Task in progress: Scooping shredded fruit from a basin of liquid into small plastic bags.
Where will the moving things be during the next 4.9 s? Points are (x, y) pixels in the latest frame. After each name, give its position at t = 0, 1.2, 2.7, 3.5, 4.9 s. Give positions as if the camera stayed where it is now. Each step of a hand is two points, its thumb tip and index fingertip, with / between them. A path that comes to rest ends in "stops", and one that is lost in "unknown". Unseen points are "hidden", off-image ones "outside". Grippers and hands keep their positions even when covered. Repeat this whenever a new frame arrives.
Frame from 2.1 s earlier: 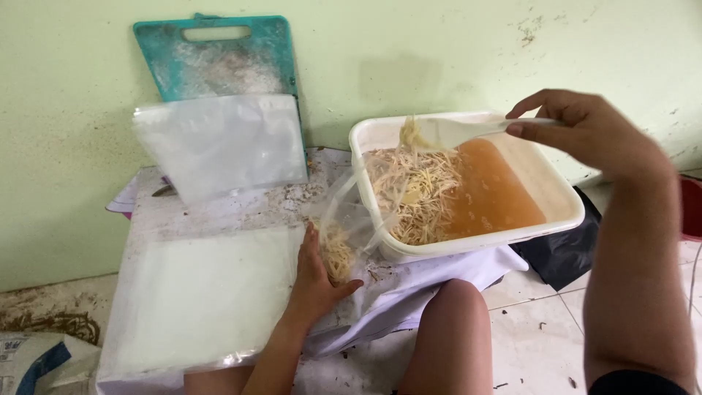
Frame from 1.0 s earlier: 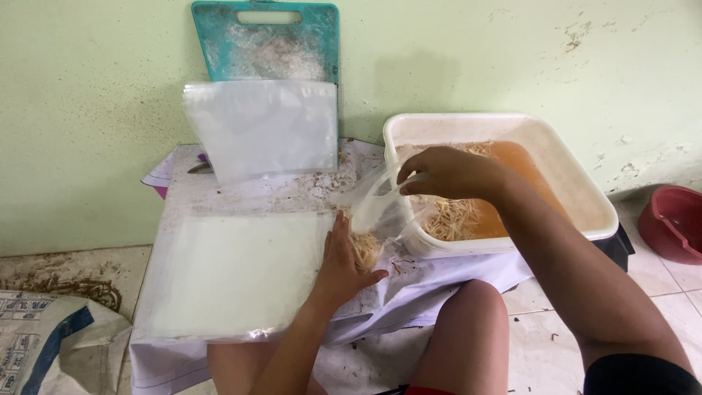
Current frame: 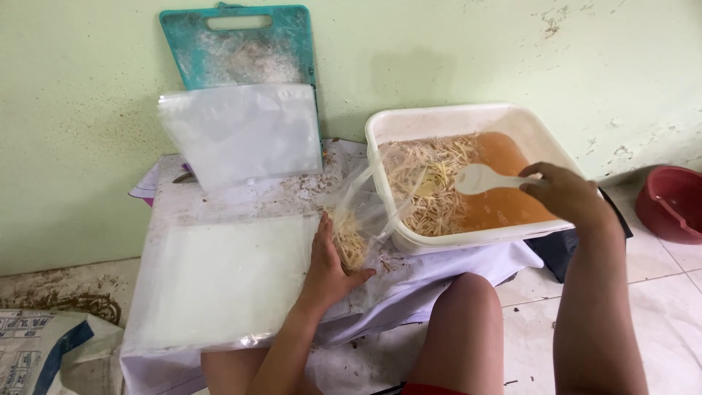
white plastic spoon: (496, 180) (510, 186) (507, 213) stops
clear plastic bag of shredded fruit: (356, 222) (357, 222) (356, 221) (358, 217) (318, 199)
left hand: (372, 274)/(327, 220) (369, 274)/(324, 220) (371, 275)/(324, 220) (362, 242)/(330, 207) (303, 248)/(303, 242)
right hand: (522, 185)/(524, 180) (543, 196)/(544, 196) (545, 216)/(535, 195) (364, 206)/(384, 212) (393, 246)/(378, 210)

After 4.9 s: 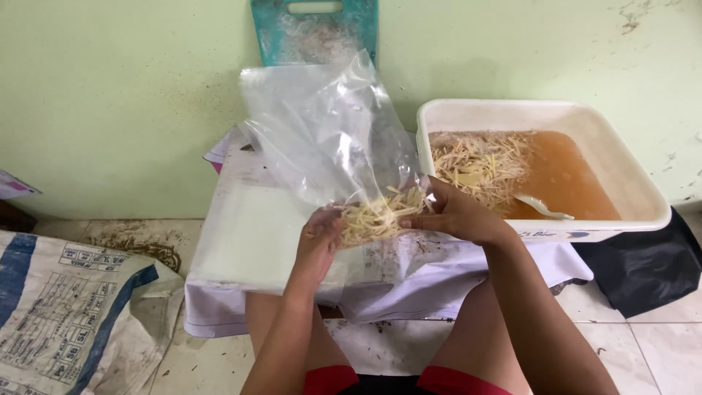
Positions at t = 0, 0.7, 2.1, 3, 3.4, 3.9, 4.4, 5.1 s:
clear plastic bag of shredded fruit: (356, 176) (376, 203) (378, 213) (381, 204) (379, 215) (381, 210) (371, 200) (372, 220)
left hand: (337, 221)/(337, 215) (360, 250)/(352, 226) (363, 244)/(355, 237) (353, 237)/(348, 229) (361, 246)/(353, 253) (296, 221)/(332, 215) (352, 228)/(346, 209) (337, 223)/(351, 219)
right hand: (420, 228)/(411, 192) (396, 260)/(390, 233) (388, 251)/(389, 238) (403, 246)/(404, 234) (405, 251)/(397, 236) (419, 231)/(416, 216) (441, 215)/(445, 196) (443, 185)/(445, 171)

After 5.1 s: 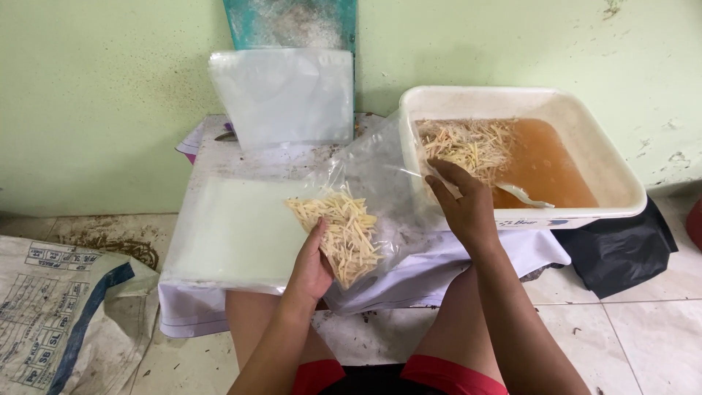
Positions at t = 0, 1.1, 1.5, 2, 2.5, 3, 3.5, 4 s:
white plastic spoon: (523, 196) (523, 196) (523, 196) (523, 196) (523, 196) (532, 196) (593, 178) (556, 173)
clear plastic bag of shredded fruit: (356, 214) (362, 233) (357, 231) (364, 239) (373, 238) (368, 228) (364, 217) (373, 228)
left hand: (321, 218)/(335, 214) (315, 220)/(338, 219) (308, 220)/(334, 219) (315, 217)/(341, 218) (320, 219)/(349, 223) (316, 214)/(344, 215) (313, 211)/(336, 207) (319, 217)/(345, 214)
right hand: (429, 177)/(430, 162) (448, 165)/(401, 167) (435, 206)/(405, 202) (442, 224)/(404, 190) (567, 194)/(552, 169) (568, 209)/(546, 205) (619, 175)/(625, 178) (566, 178)/(574, 174)

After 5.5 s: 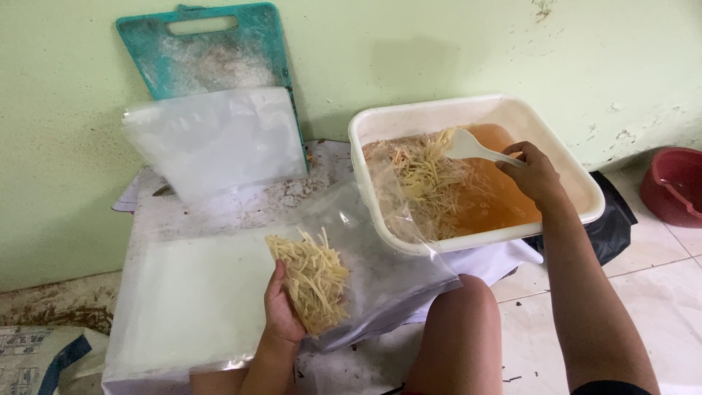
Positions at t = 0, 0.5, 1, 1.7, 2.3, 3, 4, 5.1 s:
white plastic spoon: (483, 153) (472, 159) (468, 163) (467, 165) (485, 165) (335, 234) (350, 229) (334, 233)
left hand: (279, 264)/(307, 252) (278, 263)/(305, 253) (276, 264)/(305, 254) (279, 261)/(304, 253) (278, 261)/(305, 251) (280, 256)/(314, 247) (279, 256)/(319, 246) (284, 255)/(325, 247)
right hand: (498, 164)/(506, 155) (484, 173)/(490, 163) (484, 177)/(489, 168) (484, 178)/(490, 168) (533, 181)/(542, 158) (379, 220)/(368, 203) (389, 199)/(387, 194) (368, 227)/(366, 208)

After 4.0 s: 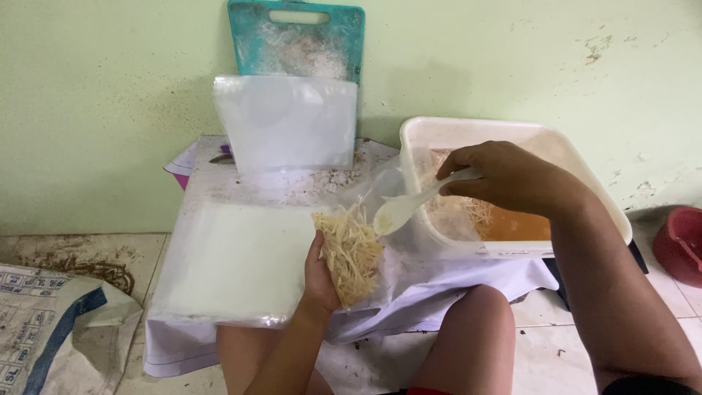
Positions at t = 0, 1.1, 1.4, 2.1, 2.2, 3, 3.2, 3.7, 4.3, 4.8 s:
white plastic spoon: (419, 200) (392, 207) (404, 200) (421, 223) (422, 210) (406, 222) (409, 229) (412, 203) (421, 248) (418, 226)
right hand: (449, 185)/(443, 183) (417, 211)/(415, 195) (437, 203)/(437, 189) (462, 218)/(449, 205) (464, 210)/(453, 194) (448, 223)/(446, 212) (453, 230)/(451, 223) (453, 213)/(447, 197) (470, 247)/(457, 236) (464, 230)/(451, 216)

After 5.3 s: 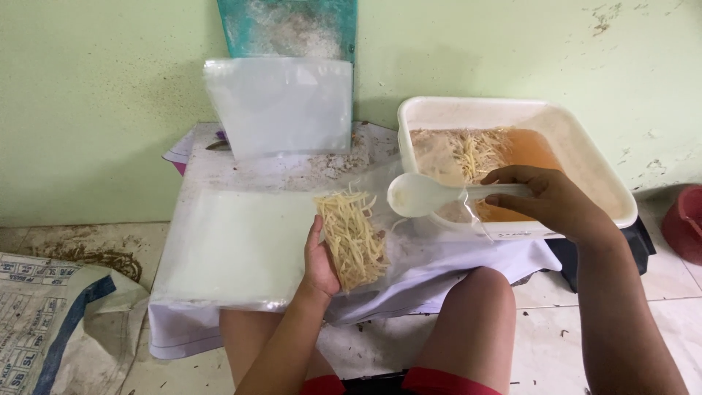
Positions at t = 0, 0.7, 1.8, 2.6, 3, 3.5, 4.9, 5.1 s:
white plastic spoon: (450, 194) (403, 215) (451, 216) (550, 189) (482, 184) (476, 201) stops
clear plastic bag of shredded fruit: (377, 227) (380, 229) (380, 231) (372, 227) (371, 226) (352, 201) (390, 230) (388, 231)
left hand: (318, 219)/(356, 215) (322, 218)/(354, 216) (348, 231)/(363, 230) (329, 226)/(349, 222) (320, 223)/(347, 212) (299, 210)/(323, 197) (364, 261)/(360, 242) (364, 252)/(359, 236)
right hand: (497, 202)/(491, 186) (439, 220)/(436, 200) (494, 219)/(485, 207) (565, 195)/(575, 193) (522, 198)/(508, 196) (435, 251)/(429, 243) (394, 262)/(389, 236) (393, 263)/(391, 236)

